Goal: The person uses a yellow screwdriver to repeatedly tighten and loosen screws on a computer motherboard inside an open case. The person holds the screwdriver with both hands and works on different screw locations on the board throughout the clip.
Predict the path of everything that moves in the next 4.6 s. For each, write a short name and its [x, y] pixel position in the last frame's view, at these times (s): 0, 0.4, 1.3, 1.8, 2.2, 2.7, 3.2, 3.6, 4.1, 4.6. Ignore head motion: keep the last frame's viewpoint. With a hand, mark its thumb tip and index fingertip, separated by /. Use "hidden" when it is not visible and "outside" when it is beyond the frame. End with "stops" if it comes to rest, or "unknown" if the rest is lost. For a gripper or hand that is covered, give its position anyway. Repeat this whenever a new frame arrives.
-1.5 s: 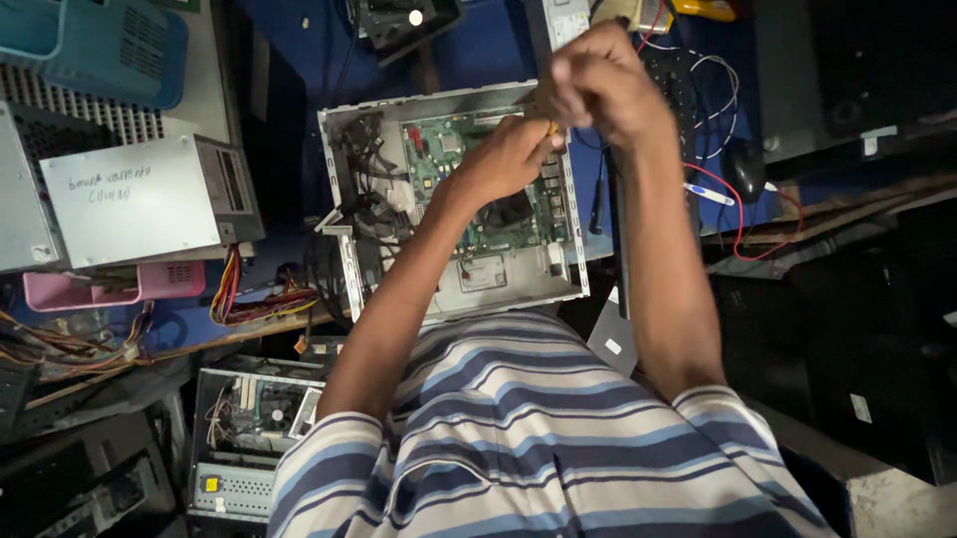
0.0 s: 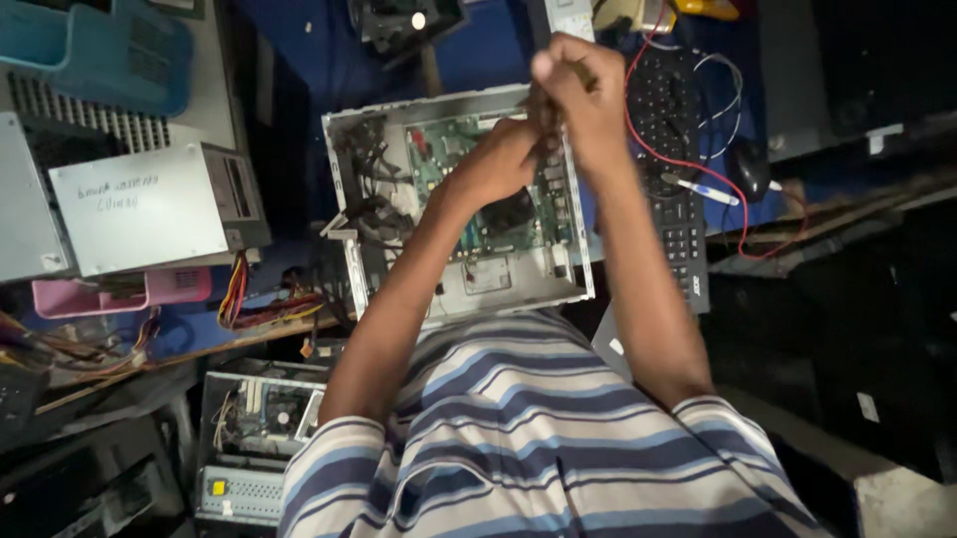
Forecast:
yellow screwdriver: [558, 114] [584, 111] [569, 113] [559, 123] [583, 120] [584, 114] [583, 108] [578, 115] [571, 117] [569, 121]
right hand: [545, 69]/[555, 100] [576, 56]/[563, 92] [562, 93]/[551, 110] [555, 89]/[552, 108] [571, 68]/[561, 102] [579, 75]/[565, 94] [576, 61]/[572, 85] [584, 72]/[579, 114] [568, 76]/[568, 110] [572, 77]/[567, 102]

